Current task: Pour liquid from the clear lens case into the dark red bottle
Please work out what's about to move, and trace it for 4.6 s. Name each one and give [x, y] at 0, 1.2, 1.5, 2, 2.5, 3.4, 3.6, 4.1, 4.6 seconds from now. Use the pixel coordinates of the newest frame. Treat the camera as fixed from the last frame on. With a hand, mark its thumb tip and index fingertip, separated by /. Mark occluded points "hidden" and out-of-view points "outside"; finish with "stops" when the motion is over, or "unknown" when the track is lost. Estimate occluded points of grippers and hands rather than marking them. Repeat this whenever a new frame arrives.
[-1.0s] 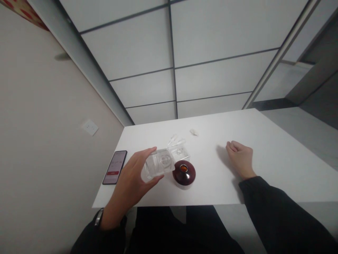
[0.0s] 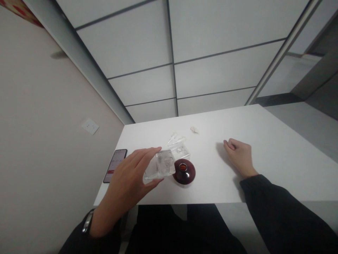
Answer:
left hand: [162, 172]/[160, 150] [163, 173]/[168, 148] [162, 172]/[169, 147] [162, 173]/[170, 147] [161, 177]/[165, 152] stops

